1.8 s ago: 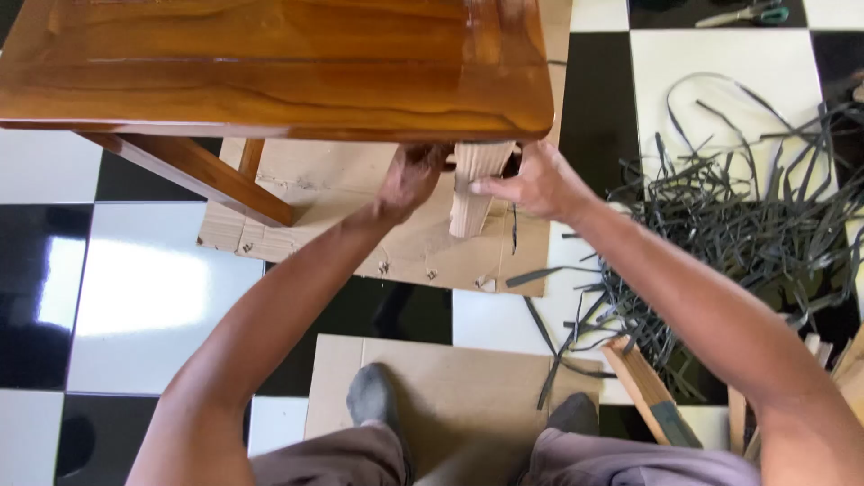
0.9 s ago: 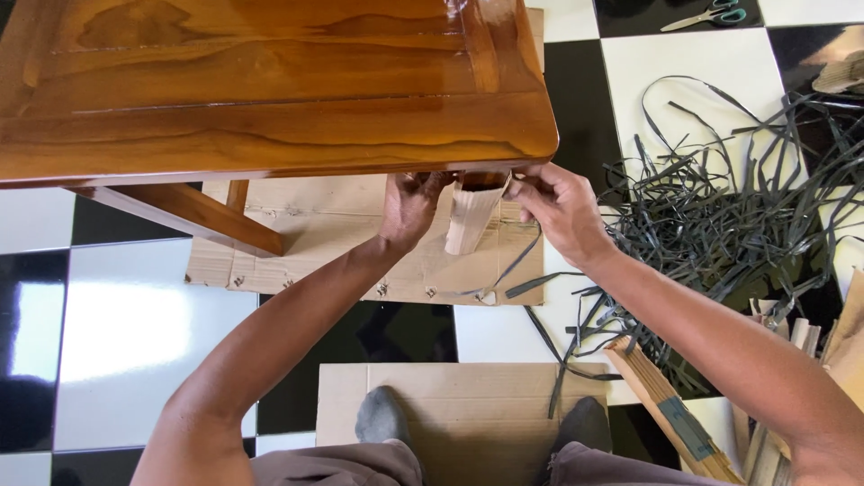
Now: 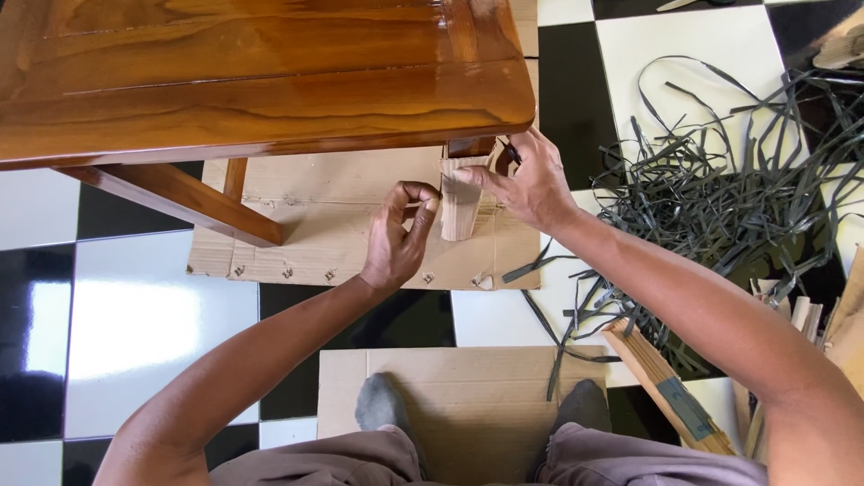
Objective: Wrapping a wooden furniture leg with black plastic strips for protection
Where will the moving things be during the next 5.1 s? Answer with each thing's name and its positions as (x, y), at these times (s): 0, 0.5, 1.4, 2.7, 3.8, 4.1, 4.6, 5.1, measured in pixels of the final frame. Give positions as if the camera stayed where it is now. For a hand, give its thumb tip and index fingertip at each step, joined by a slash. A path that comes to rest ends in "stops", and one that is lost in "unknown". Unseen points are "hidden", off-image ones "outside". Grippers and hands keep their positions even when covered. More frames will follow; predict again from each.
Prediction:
corrugated cardboard sleeve: (462, 197) (468, 193) (467, 166) (470, 178) stops
black plastic strip: (510, 153) (442, 167) (471, 195) (469, 185) (468, 179) (469, 181) (471, 196) (467, 184)
left hand: (433, 200)/(431, 203) (455, 190)/(453, 195) (489, 243)/(488, 239) (475, 212)/(479, 208) (454, 195)/(465, 198) (468, 209)/(479, 213) (486, 198)/(477, 228) (479, 195)/(489, 224)
right hand: (459, 169)/(480, 132) (463, 162)/(485, 117) (478, 183)/(495, 175) (475, 197)/(474, 190) (488, 187)/(484, 185) (490, 191)/(484, 193) (504, 217)/(493, 219) (520, 196)/(499, 199)

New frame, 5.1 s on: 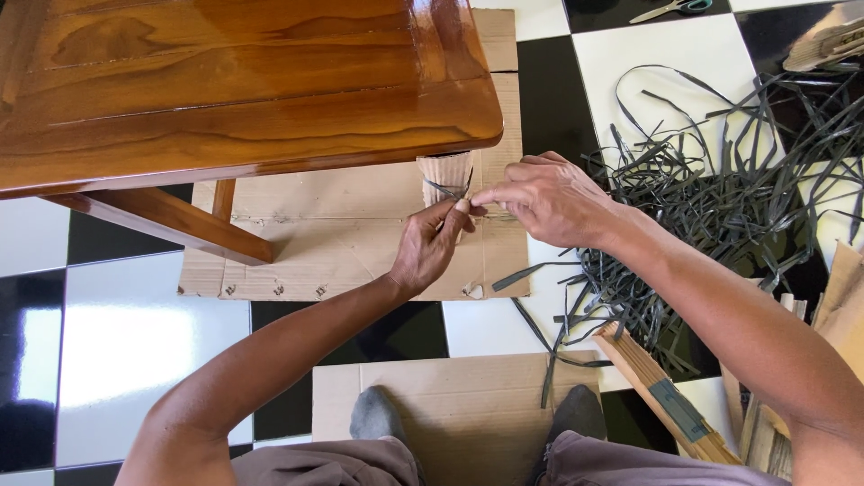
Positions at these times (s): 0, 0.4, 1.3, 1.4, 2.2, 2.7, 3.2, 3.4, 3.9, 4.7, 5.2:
black plastic strip: (454, 192) (453, 189) (448, 191) (447, 189) (449, 186) (455, 192) (455, 185) (455, 187) (464, 185) (488, 192) (483, 188)
left hand: (465, 202)/(477, 230) (459, 199)/(472, 230) (466, 209)/(470, 234) (459, 205)/(465, 229) (459, 194)/(457, 199) (463, 214)/(459, 202) (440, 205)/(440, 215) (441, 211)/(438, 226) (466, 215)/(463, 224) (477, 189)/(476, 192) (474, 189)/(480, 190)
right hand: (507, 201)/(486, 205) (476, 213)/(465, 203) (475, 199)/(463, 192) (470, 193)/(469, 193) (466, 191)/(464, 188) (475, 197)/(470, 203) (484, 156)/(486, 158) (475, 151)/(481, 160) (477, 163)/(491, 179) (492, 203)/(483, 200) (495, 198)/(490, 200)

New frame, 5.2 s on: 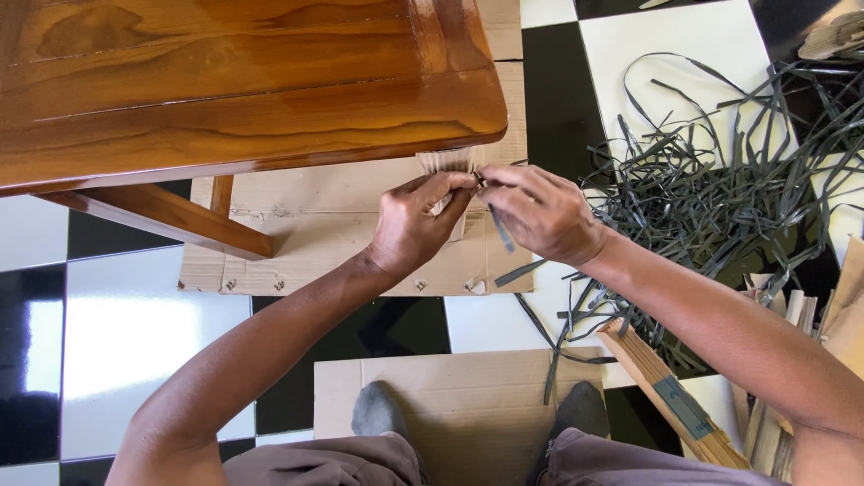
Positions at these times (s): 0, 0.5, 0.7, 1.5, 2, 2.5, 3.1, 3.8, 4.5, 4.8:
left hand: (471, 183)/(476, 184) (471, 185)/(470, 182) (466, 184)/(466, 183) (461, 188)/(459, 185) (449, 189)/(451, 196) (461, 193)/(451, 188) (457, 188)/(452, 197) (458, 195)/(448, 202) (462, 334)/(467, 320) (462, 319)/(462, 312)
right hand: (493, 193)/(488, 194) (483, 177)/(479, 178) (479, 187)/(475, 183) (473, 194)/(472, 196) (485, 192)/(486, 186) (500, 179)/(499, 174) (492, 159)/(491, 163) (500, 167)/(500, 171) (595, 239)/(597, 242) (592, 251)/(584, 244)

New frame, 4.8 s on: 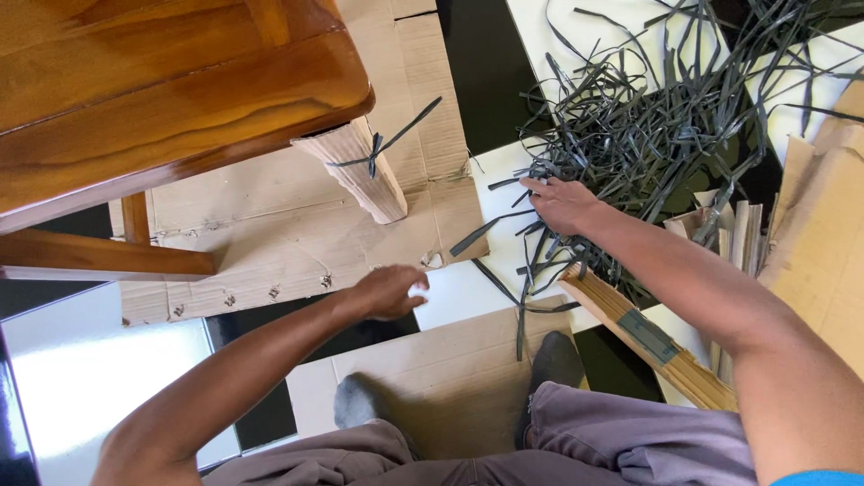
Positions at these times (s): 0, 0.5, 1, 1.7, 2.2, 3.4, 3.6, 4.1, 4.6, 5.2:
black plastic strip: (513, 181) (452, 218) (416, 216) (447, 181) (341, 156) (371, 194) (387, 196) (386, 195) (381, 195) (375, 186)
left hand: (421, 301)/(422, 293) (436, 242)/(431, 227) (391, 215)/(389, 216) (348, 145)/(349, 136) (336, 169)/(340, 175) (365, 194)/(368, 203) (380, 206)/(377, 212) (399, 204)/(395, 213) (401, 203)/(398, 212) (400, 207)/(389, 200)
right hand: (546, 205)/(538, 199) (461, 220)/(460, 225) (434, 221)/(439, 222) (402, 137)/(404, 128) (407, 145)/(415, 159) (383, 201)/(394, 211) (387, 193)/(400, 204) (381, 185)/(389, 187) (380, 194)/(380, 198) (378, 191)/(380, 190)

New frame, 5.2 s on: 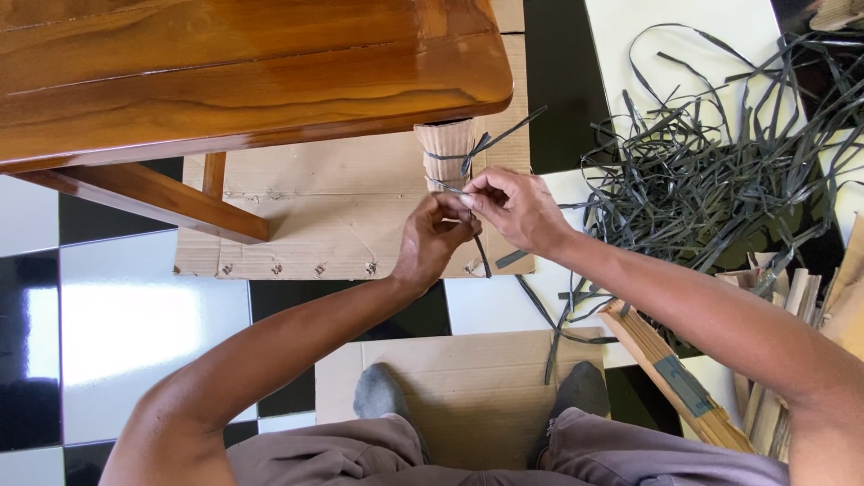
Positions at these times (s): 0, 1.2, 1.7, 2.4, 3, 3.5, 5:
black plastic strip: (459, 193) (440, 198) (452, 195) (450, 191) (450, 194) (460, 194) (470, 193)
left hand: (481, 217)/(469, 209) (430, 187)/(431, 192) (447, 192)/(449, 200) (456, 197)/(455, 201) (465, 210)/(462, 215) (463, 217)/(458, 234) (474, 206)/(472, 205)
right hand: (467, 198)/(468, 198) (449, 196)/(448, 200) (470, 195)/(470, 200) (471, 194)/(465, 198) (481, 194)/(472, 196) (482, 167)/(488, 170) (470, 195)/(465, 187)

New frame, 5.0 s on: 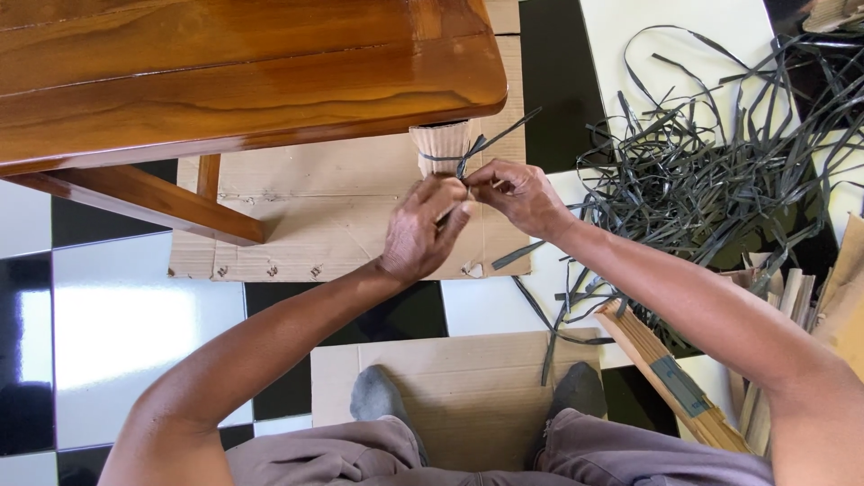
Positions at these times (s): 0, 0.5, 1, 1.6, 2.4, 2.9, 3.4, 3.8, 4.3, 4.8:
black plastic strip: (467, 189) (495, 193) (479, 178) (472, 182) (470, 185) (471, 183) (459, 184) (454, 184) (456, 185) (461, 190)
left hand: (471, 202)/(469, 201) (460, 181)/(460, 193) (466, 181)/(454, 195) (464, 176)/(453, 185) (462, 197)/(464, 187) (460, 194)/(463, 189) (457, 197)/(461, 184) (459, 196)/(461, 190) (454, 189)/(460, 195) (452, 197)/(458, 198)
right hand: (467, 191)/(462, 183) (476, 191)/(474, 185) (480, 183)/(484, 179) (474, 187)/(469, 181) (477, 192)/(471, 193) (478, 194)/(473, 189) (471, 190)/(469, 186) (466, 192)/(464, 192) (471, 191)/(472, 195) (470, 195)/(473, 195)

